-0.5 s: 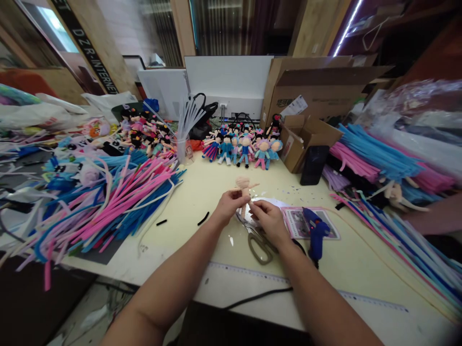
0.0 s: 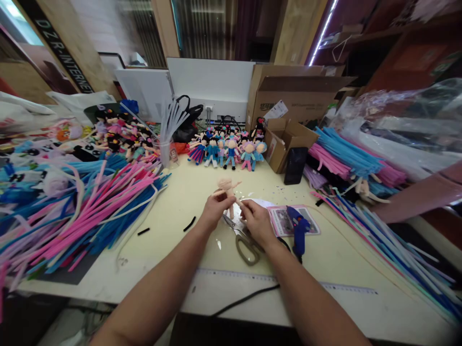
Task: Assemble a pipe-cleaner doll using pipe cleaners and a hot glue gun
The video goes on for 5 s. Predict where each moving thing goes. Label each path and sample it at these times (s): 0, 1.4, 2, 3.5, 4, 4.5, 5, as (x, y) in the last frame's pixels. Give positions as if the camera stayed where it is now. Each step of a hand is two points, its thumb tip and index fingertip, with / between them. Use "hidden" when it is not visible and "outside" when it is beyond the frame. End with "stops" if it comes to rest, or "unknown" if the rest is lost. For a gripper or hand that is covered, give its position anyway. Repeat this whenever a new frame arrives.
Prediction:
peach pipe-cleaner doll: (229, 193) (242, 212) (242, 213) (231, 200) (239, 196) stops
left hand: (235, 197)/(232, 200) (250, 218)/(250, 217) (249, 213)/(250, 220) (235, 197)/(235, 201) (232, 197)/(234, 193) (238, 202)/(238, 202) (239, 201)/(237, 202)
right hand: (241, 206)/(237, 208) (246, 204)/(245, 190) (251, 205)/(244, 194) (241, 204)/(240, 208) stops

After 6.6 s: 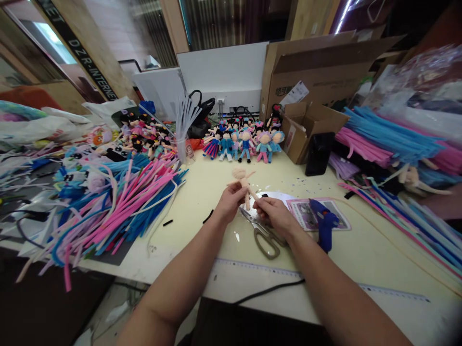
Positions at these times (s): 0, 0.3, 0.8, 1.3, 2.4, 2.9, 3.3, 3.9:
peach pipe-cleaner doll: (244, 184) (245, 183) (257, 194) (255, 192) (253, 193) (258, 196) (265, 194) (263, 196)
left hand: (250, 187)/(248, 187) (250, 188)/(248, 186) (261, 199)/(260, 199) (261, 197)/(256, 196) (260, 196)/(257, 194) (262, 197)/(260, 196) (268, 192)/(265, 196) (264, 192)/(262, 195)
right hand: (255, 200)/(254, 208) (257, 195)/(252, 200) (267, 191)/(268, 192) (260, 195)/(263, 196) (255, 199)/(257, 203) (263, 192)/(264, 192) (271, 190)/(271, 193) (270, 188)/(269, 193)

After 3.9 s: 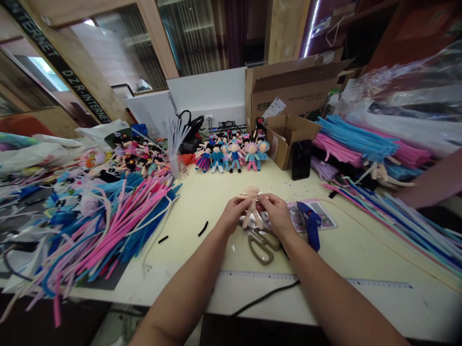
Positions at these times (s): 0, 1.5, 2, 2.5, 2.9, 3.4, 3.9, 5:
peach pipe-cleaner doll: (253, 203) (245, 200) (248, 199) (244, 196) (236, 191) (241, 193) (251, 199) (245, 207)
left hand: (253, 200)/(252, 202) (249, 198)/(248, 201) (252, 201)/(252, 207) (247, 195)/(247, 196) (237, 188)/(237, 189) (245, 195)/(244, 191) (258, 203)/(253, 200) (250, 214)/(246, 208)
right hand: (258, 196)/(258, 200) (246, 205)/(249, 215) (245, 207)/(250, 214) (246, 206)/(245, 207) (243, 213)/(248, 223) (294, 257)/(293, 266) (454, 251)/(433, 237) unknown

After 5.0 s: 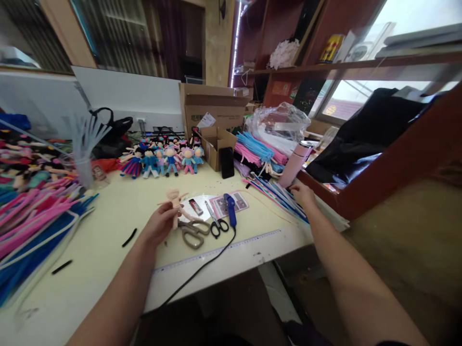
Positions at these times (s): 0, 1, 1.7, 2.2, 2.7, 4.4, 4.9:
left hand: (180, 209)/(178, 206) (181, 210)/(178, 207) (181, 210)/(175, 208) (184, 211)/(183, 208) (185, 211)/(188, 207) stops

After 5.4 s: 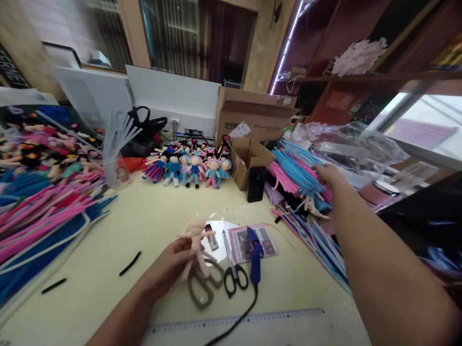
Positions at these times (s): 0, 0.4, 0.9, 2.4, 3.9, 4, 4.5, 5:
peach pipe-cleaner doll: (196, 239) (196, 242) (195, 245) (202, 238) (191, 225) stops
blue hot glue gun: (255, 248) (255, 248) (255, 248) hidden hidden (216, 238) stops
small bunch of light blue pipe cleaners: (302, 158) (306, 159) (299, 251) (272, 294) stops
left hand: (199, 251)/(203, 241) (199, 251)/(202, 243) (199, 253)/(202, 243) (204, 247)/(208, 238) (195, 233)/(199, 225) (195, 232)/(198, 225) stops
right hand: (314, 164)/(313, 169) (312, 178)/(310, 182) (313, 272)/(308, 273) unknown

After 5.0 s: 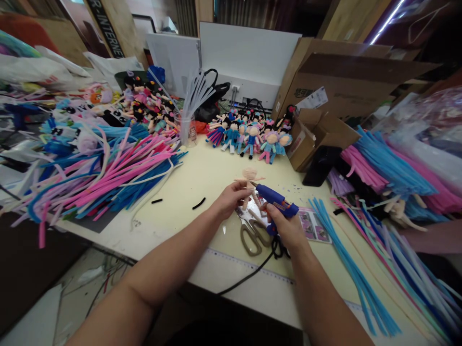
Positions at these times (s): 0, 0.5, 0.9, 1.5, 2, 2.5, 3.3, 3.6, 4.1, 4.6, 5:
blue hot glue gun: (276, 202) (275, 202) (276, 202) (275, 202) (274, 202) (286, 197) (302, 216) stops
right hand: (267, 204)/(262, 207) (265, 205)/(263, 209) (266, 204)/(265, 207) (265, 205)/(264, 208) (266, 204)/(263, 206) (277, 197)/(274, 201) (320, 200)/(320, 193) (308, 170)/(325, 167) (308, 168)/(330, 165) (305, 170)/(327, 167) (306, 170)/(326, 168)

